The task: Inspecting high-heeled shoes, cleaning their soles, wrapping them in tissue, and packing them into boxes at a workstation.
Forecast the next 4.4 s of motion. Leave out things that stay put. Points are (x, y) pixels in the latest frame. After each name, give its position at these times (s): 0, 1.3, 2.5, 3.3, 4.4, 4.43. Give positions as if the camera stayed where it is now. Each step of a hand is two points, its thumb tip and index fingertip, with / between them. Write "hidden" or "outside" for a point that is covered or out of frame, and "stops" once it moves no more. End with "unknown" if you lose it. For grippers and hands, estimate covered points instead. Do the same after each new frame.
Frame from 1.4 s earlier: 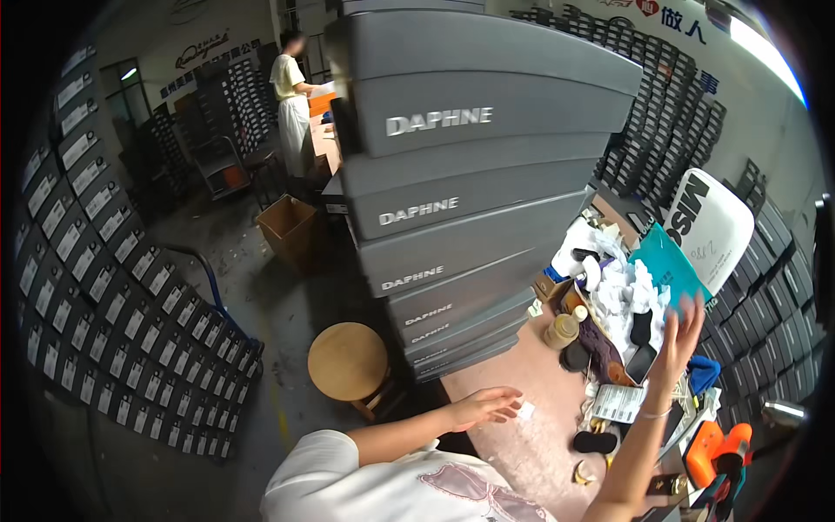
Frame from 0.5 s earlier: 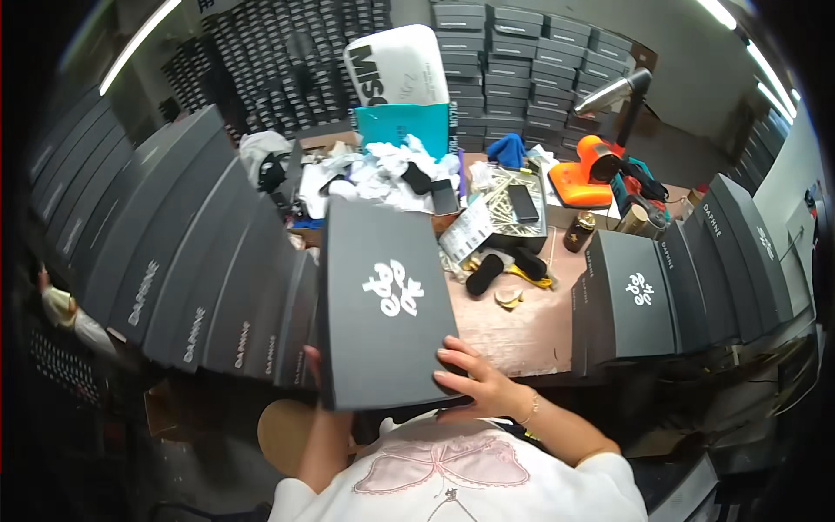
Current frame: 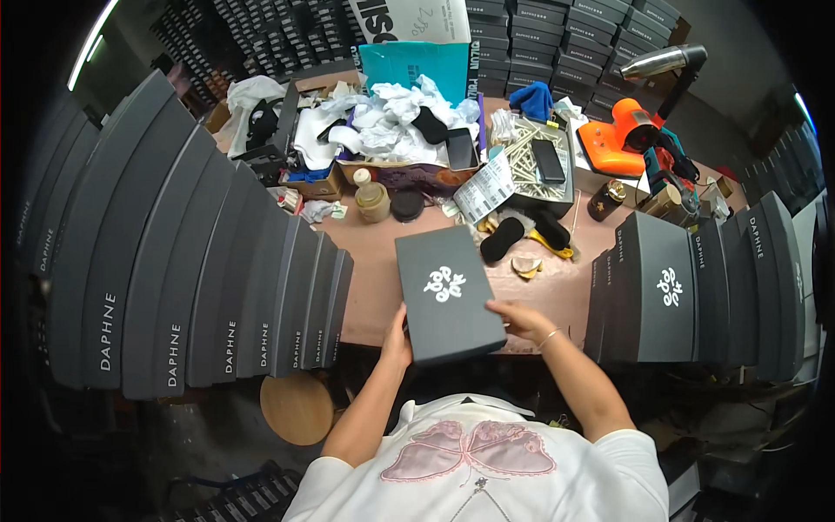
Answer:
dark gray shoebox with hinged lid: (447, 294) (407, 273) stops
red high-heeled shoe: hidden (475, 288) (425, 369) (384, 283) (400, 317) (400, 317)
white fabric shoe bag: hidden (480, 349) (458, 299) (573, 255) stops
thin white packing sheet: hidden (433, 277) (433, 277) (475, 310) (359, 300) (359, 300)
left hand: (407, 302)/(417, 302) (437, 320)/(444, 325) (423, 366)/(430, 364) (376, 314)/(380, 291) (392, 260)/(393, 248) (391, 257)/(395, 249)
right hand: (490, 302)/(486, 308) (473, 275)/(469, 265) (447, 327)/(449, 320) (498, 315)/(505, 311) (464, 324)/(452, 310) (464, 319)/(451, 303)

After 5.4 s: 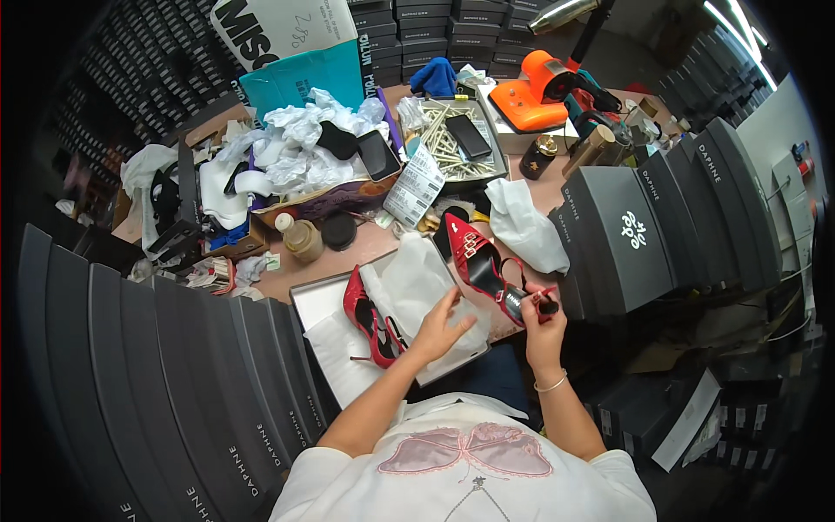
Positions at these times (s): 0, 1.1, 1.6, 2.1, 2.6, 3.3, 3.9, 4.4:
red high-heeled shoe: (369, 320) (341, 342) (379, 361) (377, 354) (401, 351) (410, 347) (379, 337) (368, 353)
red high-heeled shoe: (489, 268) (468, 306) (448, 339) (431, 308) (416, 302) stops
white fabric shoe bag: (417, 281) (398, 297) stops
black oval cleaning sponge: (451, 222) (451, 222) (451, 222) (451, 222) (451, 222) (451, 222) (448, 229) (338, 227)
left hand: (463, 314)/(459, 288) (343, 341)/(344, 331) (388, 374)/(415, 406) (382, 371)/(416, 401) (405, 351)/(425, 357) (396, 317)/(429, 316) (369, 316)/(403, 308) (345, 331)/(378, 322)
right hand: (521, 302)/(526, 291) (473, 356)/(457, 335) (465, 388)/(441, 368) (440, 321)/(433, 304) (420, 320)/(405, 307) (448, 294)/(460, 271) (459, 244)/(445, 214) (353, 239)/(344, 225)

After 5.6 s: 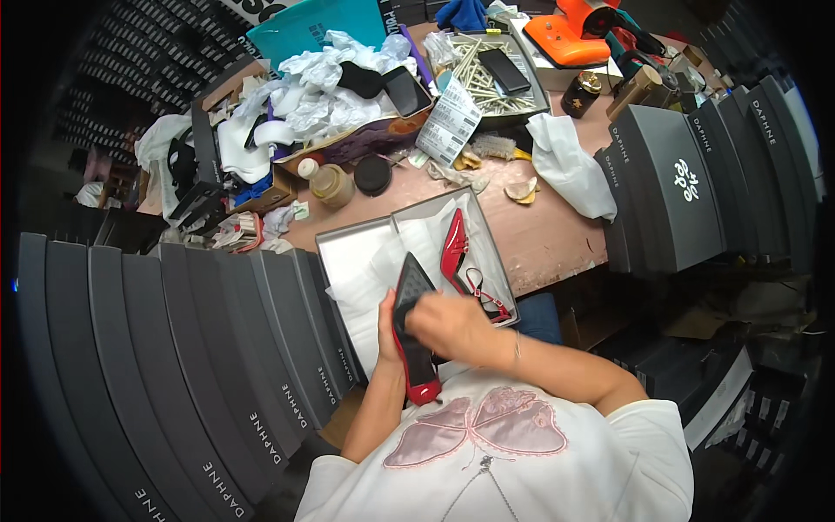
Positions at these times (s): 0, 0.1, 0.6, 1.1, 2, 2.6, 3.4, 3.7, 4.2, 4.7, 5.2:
red high-heeled shoe: (414, 326) (410, 316) (401, 321) (376, 272) (379, 285) stops
red high-heeled shoe: (462, 261) (462, 261) (462, 261) (458, 257) (364, 267) (379, 282) (422, 311) (409, 309) (363, 275) (379, 268) (437, 273)
black oval cleaning sponge: (411, 320) (401, 324) (419, 358) (468, 307) (452, 199) (391, 266) (432, 300) (430, 341) (448, 309) (473, 291) (480, 227)
left hand: (383, 283)/(425, 278) (372, 278)/(415, 272) (362, 284)/(399, 277) (408, 265)/(382, 248) (398, 295)/(415, 275) (435, 318)/(431, 313) (432, 334)/(460, 333) (388, 313)/(444, 307) (363, 260)/(407, 260) (381, 277)/(430, 275) (447, 286)/(444, 287)
right hand: (418, 327)/(416, 320) (418, 352)/(409, 345) (430, 356)/(417, 349) (462, 297)/(473, 281) (452, 202)/(440, 182) (403, 253)/(395, 241) (432, 310)/(430, 301) (450, 351)/(433, 347) (468, 323)/(453, 310) (481, 311)/(466, 297) (478, 220)/(475, 207)

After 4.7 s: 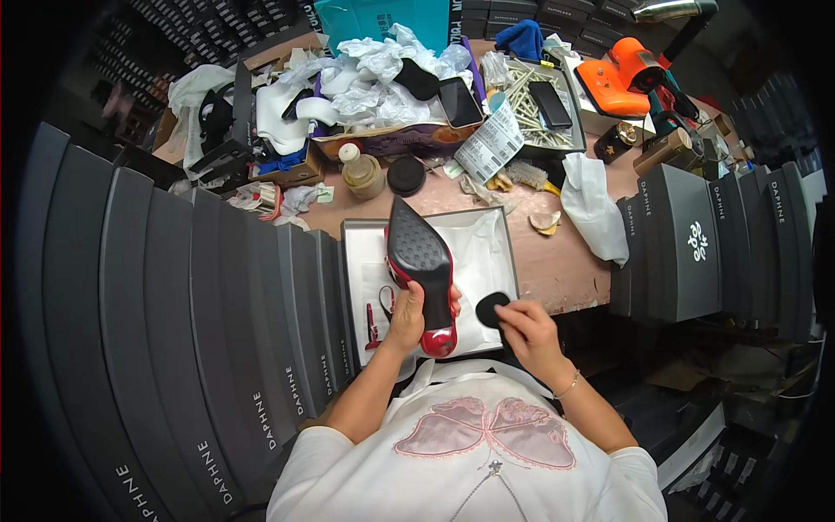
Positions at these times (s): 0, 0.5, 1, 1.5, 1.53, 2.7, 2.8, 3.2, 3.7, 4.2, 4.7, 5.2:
red high-heeled shoe: (388, 298) (388, 298) (388, 286) (410, 278) (418, 278) (467, 283) (457, 287) (459, 297) (409, 289) (408, 280) stops
red high-heeled shoe: (423, 271) (461, 285) (438, 255) stops
black oval cleaning sponge: (493, 309) (504, 252) (481, 301) (464, 306) (444, 311) (532, 196) stops
crumpled white tissue paper: hidden hidden hidden hidden hidden hidden hidden hidden hidden (395, 61) (424, 220) (474, 264)
left hand: (409, 280)/(452, 287) (461, 301)/(455, 301) (393, 277)/(398, 289) (376, 293)/(425, 291) (381, 293)/(430, 290) (402, 296)/(415, 282) (420, 301)/(442, 294) (432, 309)/(448, 298) (412, 296)/(415, 287) (387, 315)/(377, 301) (393, 213)/(392, 198) (415, 237)/(433, 227)
right hand: (496, 329)/(487, 314) (504, 243)/(503, 231) (475, 295)/(470, 277) (475, 330)/(462, 314) (465, 336)/(449, 323) (483, 278)/(476, 249) (478, 279)/(472, 249) (477, 292)/(466, 259) (439, 251)/(444, 222) (391, 67)/(386, 48) (446, 215)/(435, 203) (494, 256)/(479, 244)

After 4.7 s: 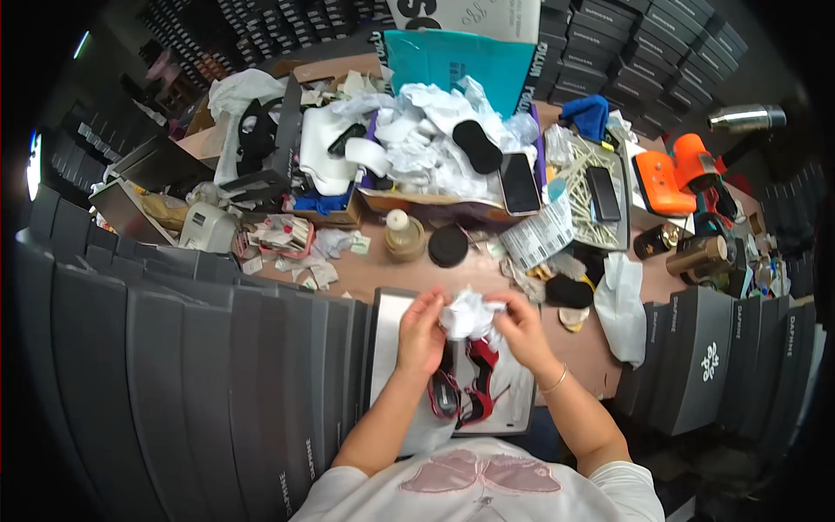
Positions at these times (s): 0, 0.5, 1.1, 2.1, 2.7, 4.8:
crumpled white tissue paper: (468, 315) (507, 368) (497, 398) (491, 402) (476, 421) (469, 371)
left hand: (438, 301)/(438, 281) (456, 331)/(473, 318) (431, 363)/(427, 353) (419, 372)/(420, 364) (426, 392)/(428, 386) (384, 308)/(386, 301)
right hand: (492, 315)/(483, 301) (530, 371)/(518, 354) (572, 403)/(570, 391) (569, 405)/(571, 399) (495, 411)/(497, 406) (571, 434)/(572, 429)

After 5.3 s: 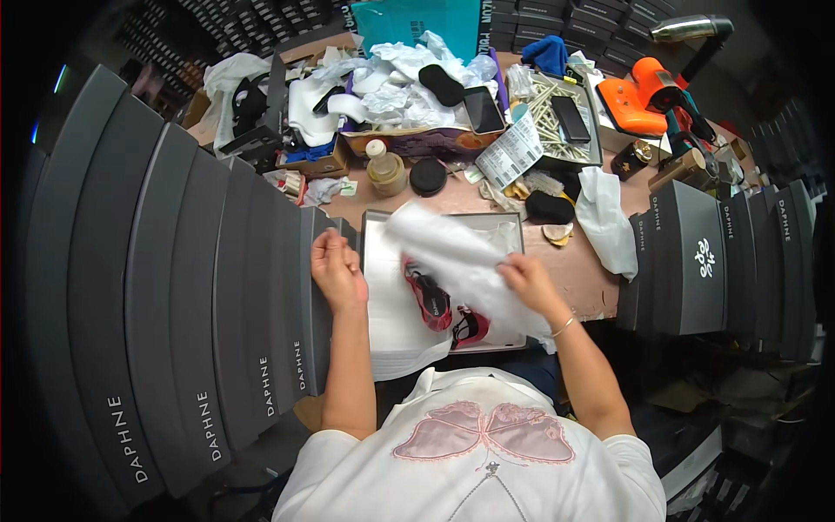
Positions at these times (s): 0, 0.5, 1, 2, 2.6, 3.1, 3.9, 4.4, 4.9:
red high-heeled shoe: (427, 290) (413, 282) (447, 367) (455, 357) (434, 369) (442, 368) (443, 376) (466, 336) (472, 341)
crumpled white tissue paper: (463, 261) (504, 227) (445, 276) (440, 305) (438, 351) (488, 337) (491, 356) (486, 291) (479, 292)
left hand: (347, 239)/(350, 237) (418, 302)/(420, 288) (413, 384)/(435, 337) (459, 344)/(464, 330) (448, 328)/(453, 303) (455, 335)/(460, 312) (453, 360)/(465, 327) (461, 297)/(458, 271) (472, 305)/(467, 268)
right hand: (500, 270)/(504, 274) (526, 246)/(520, 240) (503, 306)/(476, 298) (517, 325)/(511, 321) (470, 343)/(456, 327) (466, 372)/(471, 369) (520, 339)/(524, 340) (479, 289)/(481, 286) (476, 345)/(470, 324)

